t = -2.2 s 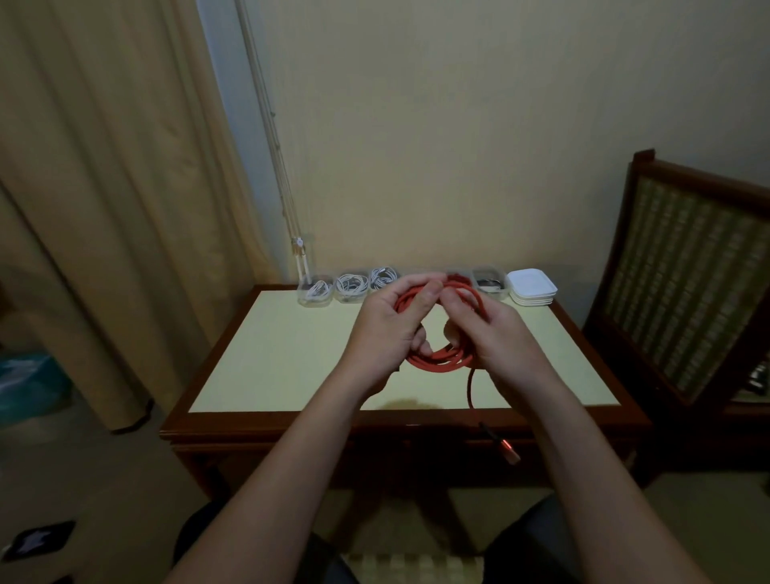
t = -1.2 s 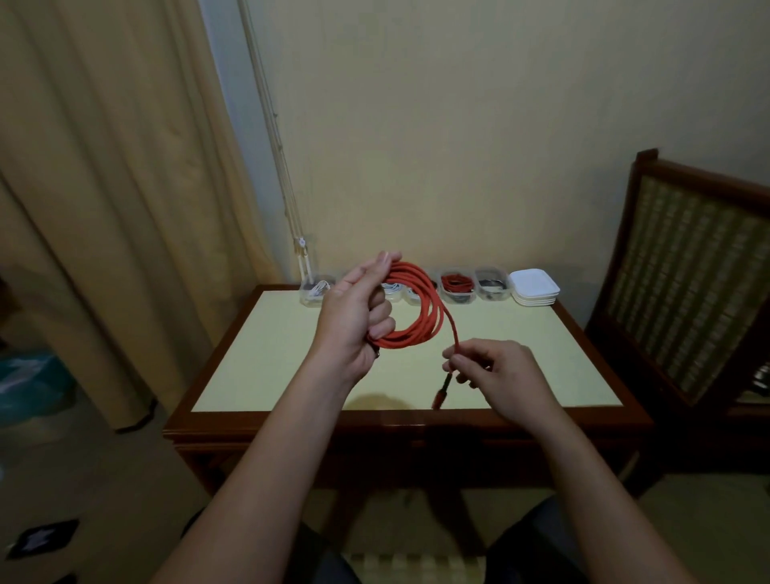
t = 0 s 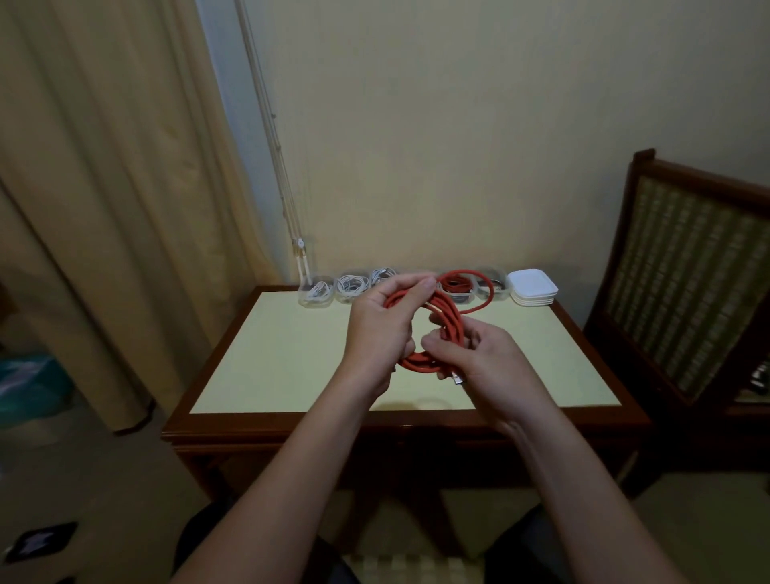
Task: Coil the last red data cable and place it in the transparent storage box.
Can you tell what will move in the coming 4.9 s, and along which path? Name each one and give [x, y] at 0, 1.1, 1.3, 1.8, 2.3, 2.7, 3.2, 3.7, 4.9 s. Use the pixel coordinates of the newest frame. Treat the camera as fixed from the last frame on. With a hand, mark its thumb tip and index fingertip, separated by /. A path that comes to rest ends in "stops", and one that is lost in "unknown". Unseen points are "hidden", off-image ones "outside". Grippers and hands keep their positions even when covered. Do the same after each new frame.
red data cable: [426, 329] [404, 307] [409, 306] [414, 299] [410, 295] [419, 345] [417, 350] [393, 328] [433, 321]
left hand: [428, 283]/[434, 279] [375, 257]/[389, 261] [381, 259]/[396, 263] [392, 258]/[397, 261] [386, 249]/[393, 255] [415, 293]/[432, 304] [411, 297]/[433, 310] [388, 276]/[388, 284] [426, 279]/[425, 279]
right hand: [422, 340]/[424, 331] [478, 311]/[470, 306] [457, 326]/[454, 309] [439, 317]/[447, 302] [431, 304]/[418, 300] [408, 340]/[404, 339] [425, 343]/[438, 379] [446, 346]/[453, 400] [444, 330]/[436, 327]

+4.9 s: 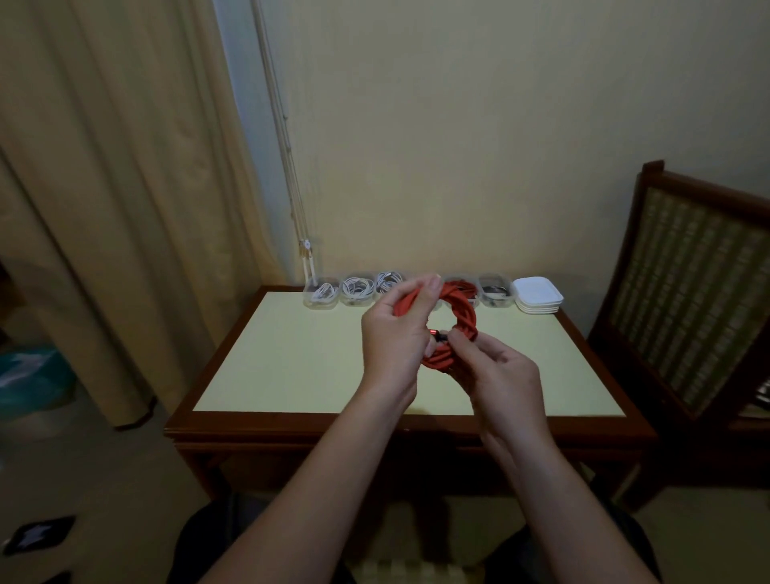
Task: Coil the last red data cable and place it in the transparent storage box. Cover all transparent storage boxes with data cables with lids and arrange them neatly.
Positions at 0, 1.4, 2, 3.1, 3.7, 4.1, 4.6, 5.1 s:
red data cable: [442, 326] [448, 356] [484, 354] [497, 289] [496, 295] [501, 305] [491, 334] [421, 365]
transparent storage box: [494, 290] [494, 290] [494, 290] [494, 290] [491, 286] [493, 292] [484, 320] [419, 344]
left hand: [435, 284]/[434, 284] [450, 317]/[451, 321] [432, 362]/[429, 378] [438, 337]/[420, 318] [436, 336]/[420, 317] [435, 337]/[418, 320] [425, 348]/[402, 331] [412, 352]/[393, 334]
right hand: [452, 335]/[444, 332] [459, 372]/[455, 348] [502, 348]/[506, 326] [502, 278]/[504, 280] [495, 285]/[503, 296] [495, 300]/[497, 302] [492, 341]/[483, 336] [434, 378]/[422, 358]

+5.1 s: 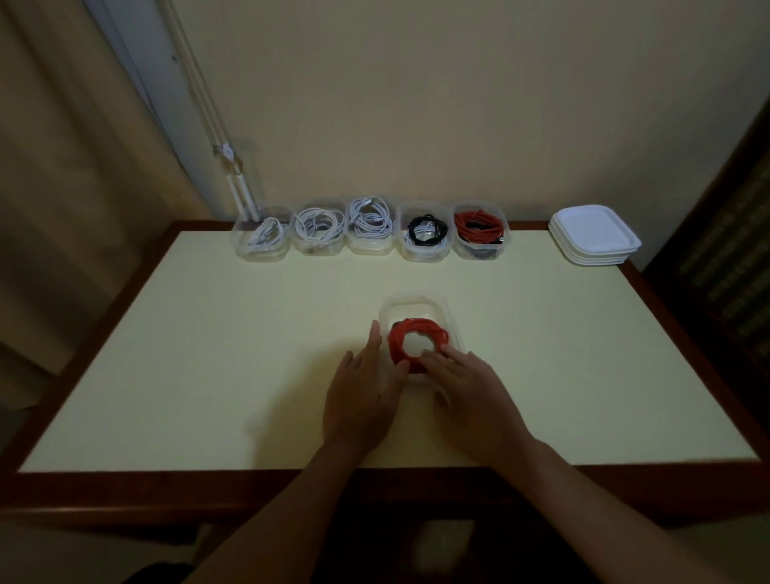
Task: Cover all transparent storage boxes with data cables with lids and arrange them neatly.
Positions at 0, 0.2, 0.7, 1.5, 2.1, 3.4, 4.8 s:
transparent storage box: [417, 338] [409, 341] [422, 330] [437, 304] [438, 303] [434, 309] [375, 367]
white plastic lid: [596, 229] [596, 229] [596, 229] [591, 225] [582, 228] [434, 287] [374, 354]
left hand: [406, 358]/[374, 320] [411, 360]/[375, 317] [430, 357]/[384, 299] [444, 329]/[403, 278] [443, 329]/[403, 278] [451, 333]/[402, 275] [341, 334]/[345, 317]
right hand: [443, 398]/[422, 361] [433, 404]/[413, 368] [508, 327]/[507, 298] [598, 254]/[587, 244] [590, 247]/[581, 244] [428, 295]/[430, 297] [354, 353]/[370, 311]

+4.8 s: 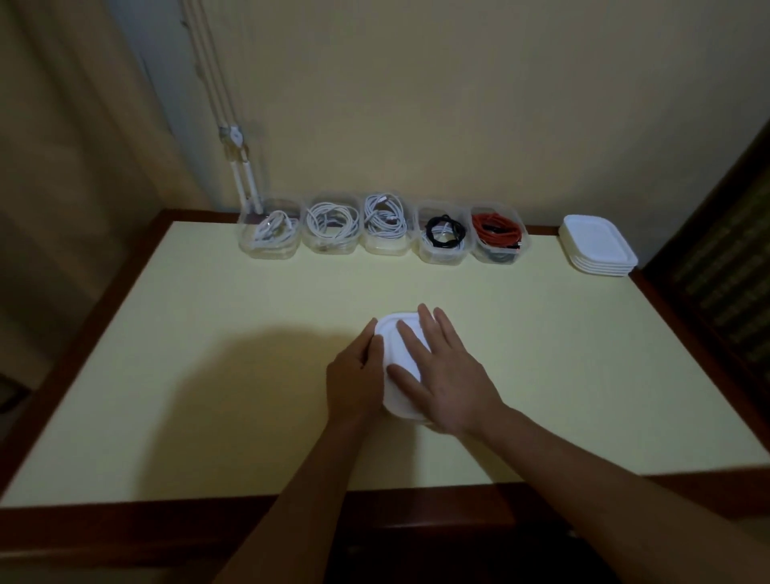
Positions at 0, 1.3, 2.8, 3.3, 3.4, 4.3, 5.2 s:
transparent storage box: [410, 377] [247, 368] [241, 371] stops
transparent box with red and black cables: [497, 235] [497, 235] [508, 253] [499, 319] [490, 326] [495, 316] [498, 308]
white plastic lid: [410, 364] [243, 355] stops
left hand: [371, 341]/[372, 323] [239, 321]/[218, 306] [467, 339]/[433, 299] [476, 354]/[433, 307] [488, 366]/[438, 306] [502, 345]/[465, 288] [503, 340]/[467, 282]
right hand: [395, 364]/[402, 317] [301, 322]/[321, 287] [510, 281]/[520, 275] [513, 360]/[523, 334] [502, 371]/[521, 335] [596, 278]/[599, 269] [592, 265]/[590, 262]

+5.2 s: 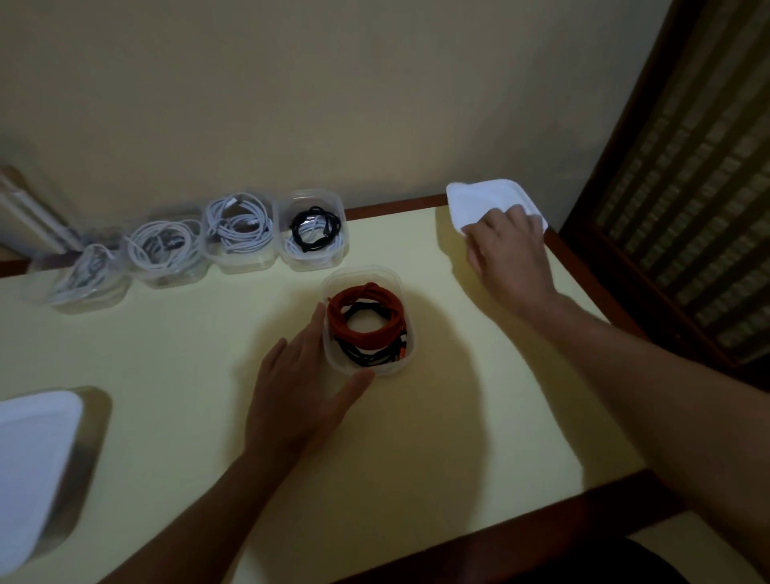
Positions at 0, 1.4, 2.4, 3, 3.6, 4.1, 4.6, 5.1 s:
transparent box with red and black cables: [367, 323] [365, 332] [348, 399] [175, 440] [23, 453] outside stops
white plastic lid: [493, 207] [372, 317] [348, 381] [174, 416] [11, 433] outside stops
left hand: [367, 369]/[320, 299] [371, 368]/[319, 306] [291, 384]/[269, 341] [61, 454]/[58, 390] outside [28, 417]/[4, 376] [276, 440]/[255, 379] [296, 402]/[268, 351]
right hand: [479, 241]/[478, 237] [368, 307]/[376, 276] [340, 371]/[346, 331] [146, 428]/[184, 362] outside [168, 419]/[215, 356] [358, 383]/[378, 336] [325, 285]/[350, 235]

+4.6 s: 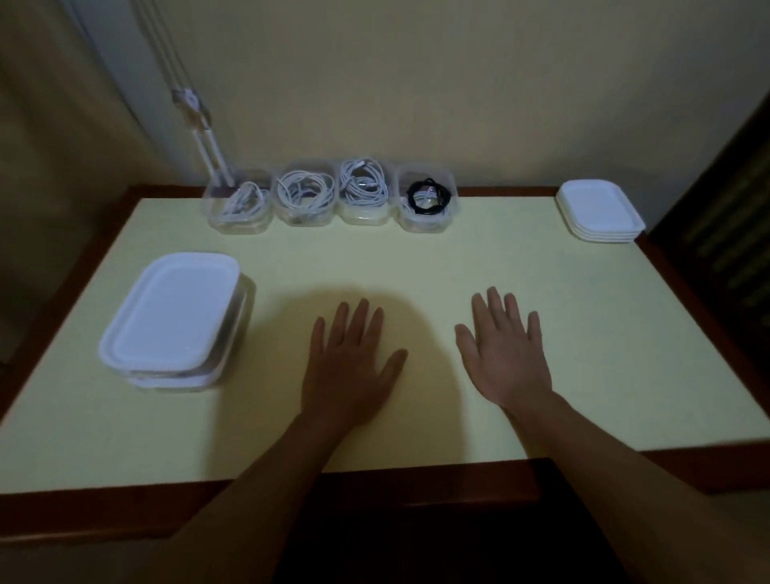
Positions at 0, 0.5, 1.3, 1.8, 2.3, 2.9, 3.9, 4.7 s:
transparent box with black and white cables: [426, 200] [426, 200] [444, 266] [449, 303] [458, 293] [466, 288] [473, 295] [475, 293]
white plastic lid: [600, 206] [600, 206] [600, 206] [600, 206] [600, 206] [597, 207] [474, 282] [474, 282]
left hand: [400, 353]/[377, 308] [413, 330]/[388, 289] [418, 308]/[378, 275] [460, 330]/[408, 269] [478, 319]/[416, 250] [490, 313]/[427, 247] [476, 324]/[432, 260] [478, 306]/[439, 256]
right hand: [465, 326]/[481, 294] [436, 245]/[466, 206] [461, 302]/[469, 287] [509, 324]/[518, 295] [596, 254]/[619, 232] [595, 232]/[598, 228] [452, 316]/[466, 312] [457, 273]/[462, 244]

